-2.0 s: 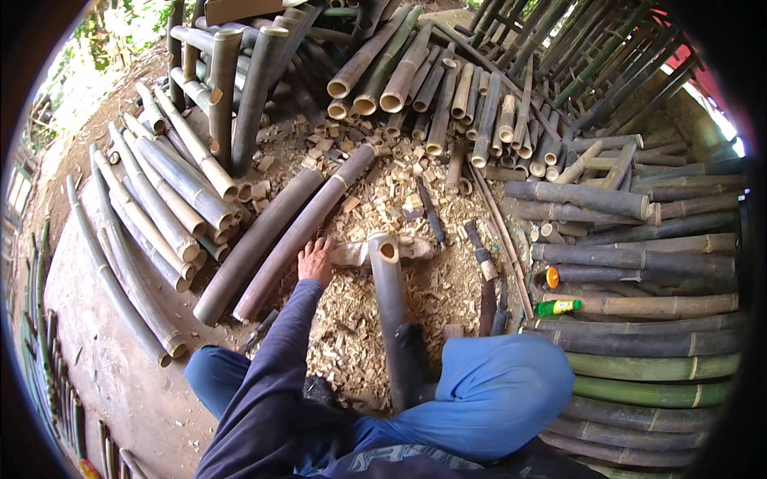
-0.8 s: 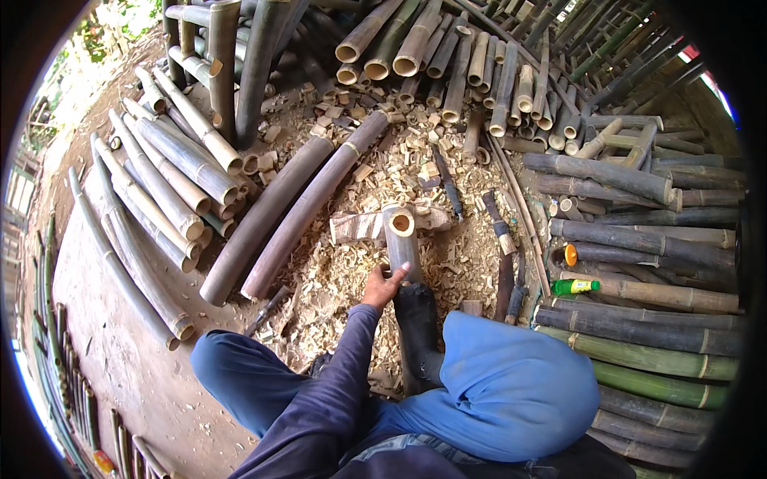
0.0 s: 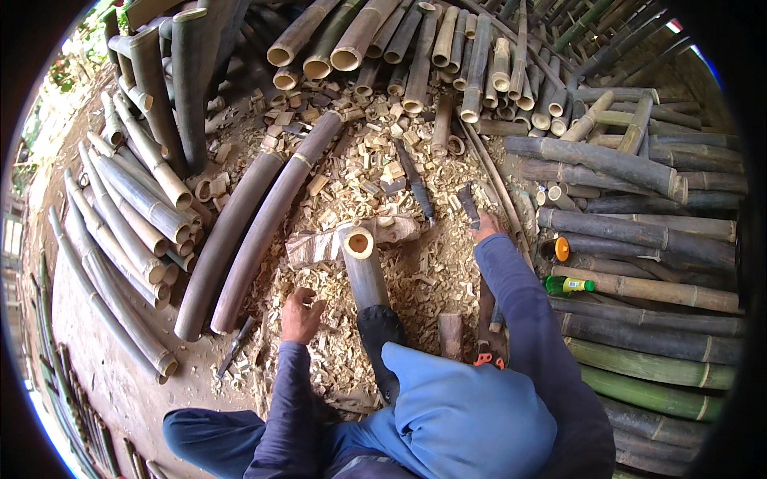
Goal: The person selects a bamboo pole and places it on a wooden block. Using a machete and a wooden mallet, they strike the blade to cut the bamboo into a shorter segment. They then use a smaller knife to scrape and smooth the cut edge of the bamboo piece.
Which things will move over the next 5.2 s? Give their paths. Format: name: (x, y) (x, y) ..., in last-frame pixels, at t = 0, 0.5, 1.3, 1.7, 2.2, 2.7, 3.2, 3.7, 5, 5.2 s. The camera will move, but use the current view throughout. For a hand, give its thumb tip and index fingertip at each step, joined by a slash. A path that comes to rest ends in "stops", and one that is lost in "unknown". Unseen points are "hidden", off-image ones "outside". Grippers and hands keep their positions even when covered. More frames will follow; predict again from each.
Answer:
carving knife with black-wrapped wooden handle: (472, 213) (370, 243) (370, 149) (369, 247) (352, 230) (323, 272) (324, 244) (321, 231) (327, 255) (326, 211)
left hand: (322, 302)/(314, 295) (447, 304)/(481, 253) (400, 211)/(352, 172) (430, 274)/(430, 212) (426, 259)/(402, 202) (361, 357)/(336, 317) (301, 317)/(297, 306) (301, 300)/(298, 290) (327, 329)/(313, 319) (305, 279)/(297, 274)
right hand: (472, 231)/(483, 210) (404, 259)/(392, 259) (398, 217)/(396, 209) (423, 273)/(413, 261) (417, 266)/(405, 254) (373, 271)/(360, 291) (358, 269)/(343, 279) (357, 268)/(339, 277) (341, 265)/(332, 273) (356, 248)/(345, 249)

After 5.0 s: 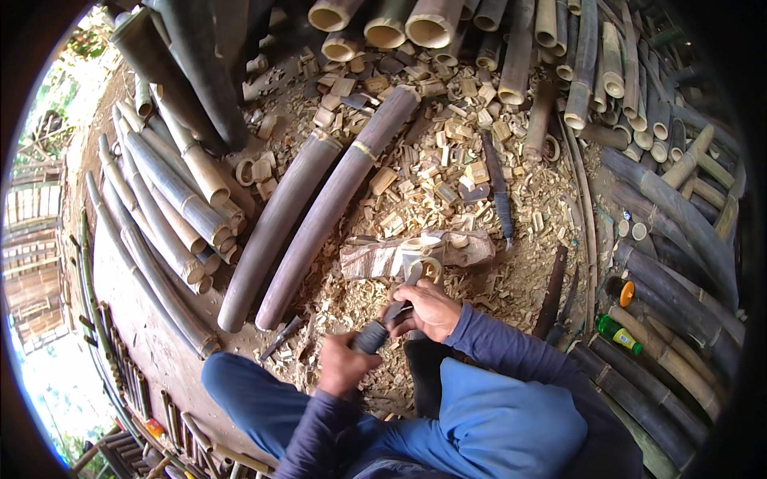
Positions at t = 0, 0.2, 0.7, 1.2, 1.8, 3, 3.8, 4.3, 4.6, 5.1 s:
carving knife with black-wrapped wooden handle: (383, 326) (387, 295) (380, 300) (370, 297) (367, 293) (390, 314) (393, 323) (435, 336) (405, 339) (396, 279)
left hand: (373, 356)/(359, 339) (355, 317)/(347, 310) (351, 321)/(342, 314) (341, 315)/(338, 302) (341, 308)/(335, 297) (356, 324)/(351, 321) (368, 341)/(360, 335) (433, 364)/(417, 352) (414, 365)/(400, 346) (360, 281)/(357, 284)
right hand: (397, 292)/(386, 299) (417, 276)/(404, 278) (410, 279)/(398, 280) (396, 282)/(385, 279) (395, 279)/(382, 275) (410, 296)/(392, 301) (414, 301)/(399, 309) (431, 301)/(427, 312) (407, 305)/(405, 317) (415, 270)/(401, 270)

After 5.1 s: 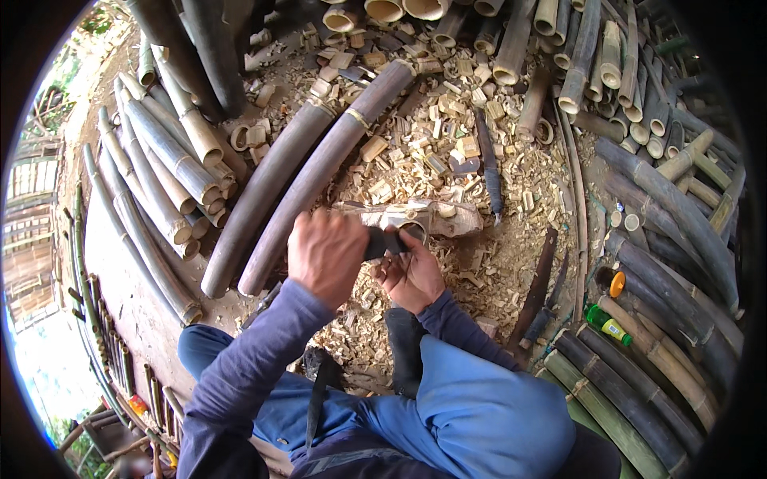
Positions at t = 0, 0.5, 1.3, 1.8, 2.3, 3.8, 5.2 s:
carving knife with black-wrapped wooden handle: (381, 243) (394, 245) (433, 231) (444, 238) (472, 151) (491, 288) (356, 279)
left hand: (344, 242)/(341, 244) (355, 245)/(348, 245) (472, 237)/(504, 191) (479, 268)/(511, 237) (450, 208)/(408, 151) (466, 283)/(480, 233) (340, 310)/(333, 289)
right hand: (401, 236)/(386, 235) (407, 233)/(392, 232) (476, 239)/(481, 219) (462, 240)/(464, 231) (435, 203)/(432, 186) (445, 271)/(444, 248) (383, 258)/(373, 270)

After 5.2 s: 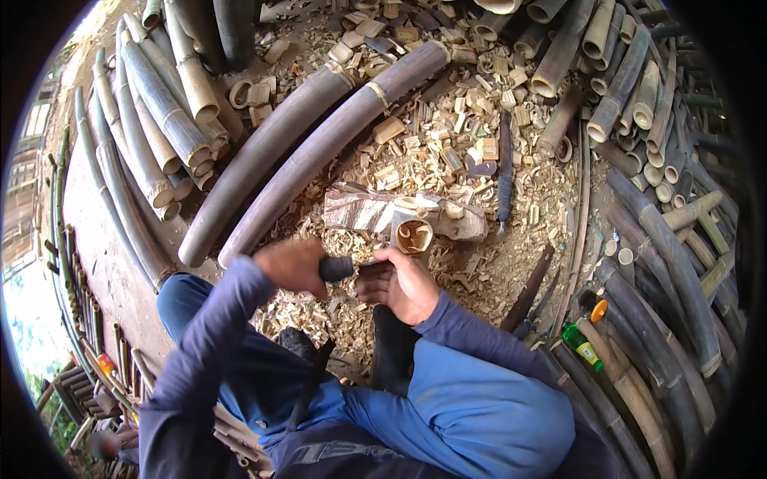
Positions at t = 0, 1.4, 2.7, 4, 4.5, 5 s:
carving knife with black-wrapped wooden handle: (348, 268) (380, 301) (403, 242) (400, 244) (446, 241) (503, 161)
left hand: (328, 300)/(321, 276) (381, 332)/(368, 309) (363, 239)/(355, 237) (365, 250)/(358, 251) (473, 296)/(510, 274) (479, 221)/(449, 157)
right hand: (380, 251)/(368, 262) (392, 265)/(387, 278) (408, 226)/(391, 227) (402, 232)/(385, 238) (462, 261)/(468, 251) (449, 200)/(453, 191)

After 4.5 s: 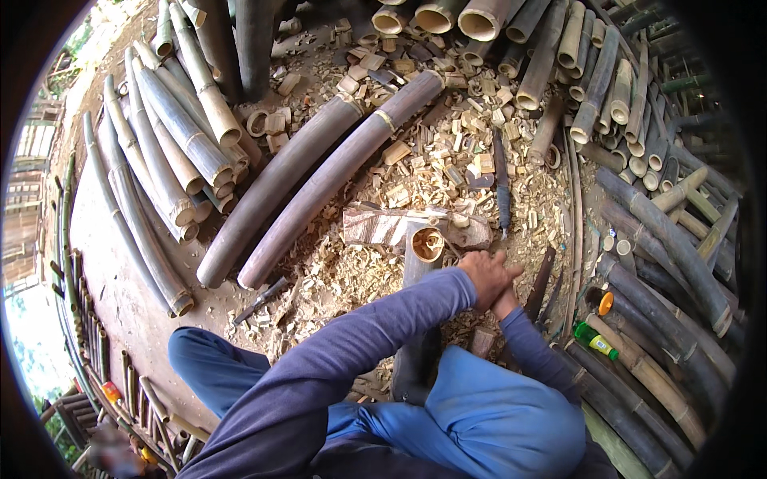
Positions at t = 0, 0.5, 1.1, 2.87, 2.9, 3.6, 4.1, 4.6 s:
carving knife with black-wrapped wooden handle: (455, 253) (500, 170) (445, 234) (435, 264) (434, 262) (488, 307) (430, 333) (389, 264)
left hand: (486, 297)/(517, 274) (485, 222)/(455, 168) (488, 247)/(510, 199) (463, 313)/(504, 263) (460, 312)/(502, 267) (476, 302)/(496, 257) (444, 320)/(471, 264) (351, 257)/(348, 246)
right hand: (471, 272)/(476, 262) (456, 213)/(459, 204) (473, 228)/(479, 215) (449, 298)/(448, 283) (446, 297)/(445, 282) (447, 282)/(448, 270) (420, 277)/(412, 274) (412, 260)/(389, 261)

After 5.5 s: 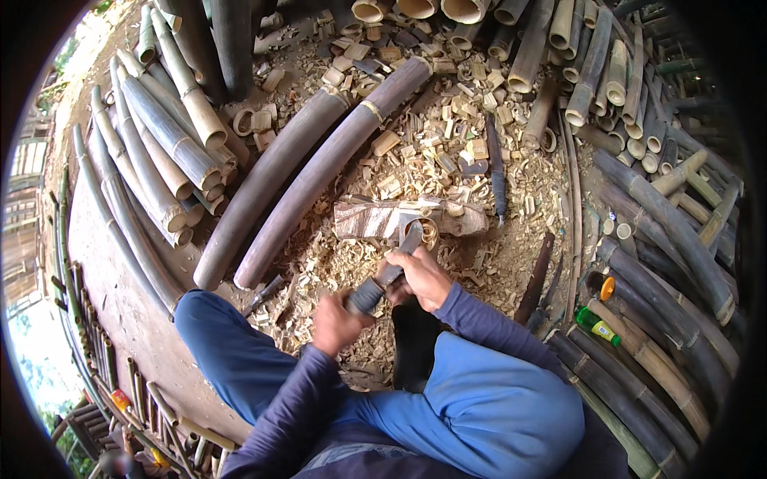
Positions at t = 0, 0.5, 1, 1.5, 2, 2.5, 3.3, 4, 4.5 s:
grey bamboo pole with a carved hole: (421, 237) (421, 237) (421, 237) (421, 237) (421, 237) (421, 237) (418, 268) (409, 285) (409, 285)
carving knife with black-wrapped wooden handle: (378, 284) (392, 260) (441, 238) (497, 172) (445, 240) (434, 281) (474, 275) (474, 279) (462, 290)
left hand: (375, 320)/(361, 300) (372, 285)/(360, 285) (475, 278)/(514, 243) (481, 216)/(448, 159) (490, 285)/(496, 220) (420, 262)/(434, 205) (437, 272)/(404, 256) (392, 272)/(369, 251) (269, 294)/(260, 284)
right hand: (390, 256)/(383, 270) (403, 253)/(385, 257) (463, 254)/(463, 242) (444, 210)/(441, 190) (452, 269)/(452, 260) (425, 272)/(425, 276) (461, 302)/(478, 288) (462, 299)/(477, 288) (477, 338)/(504, 331)

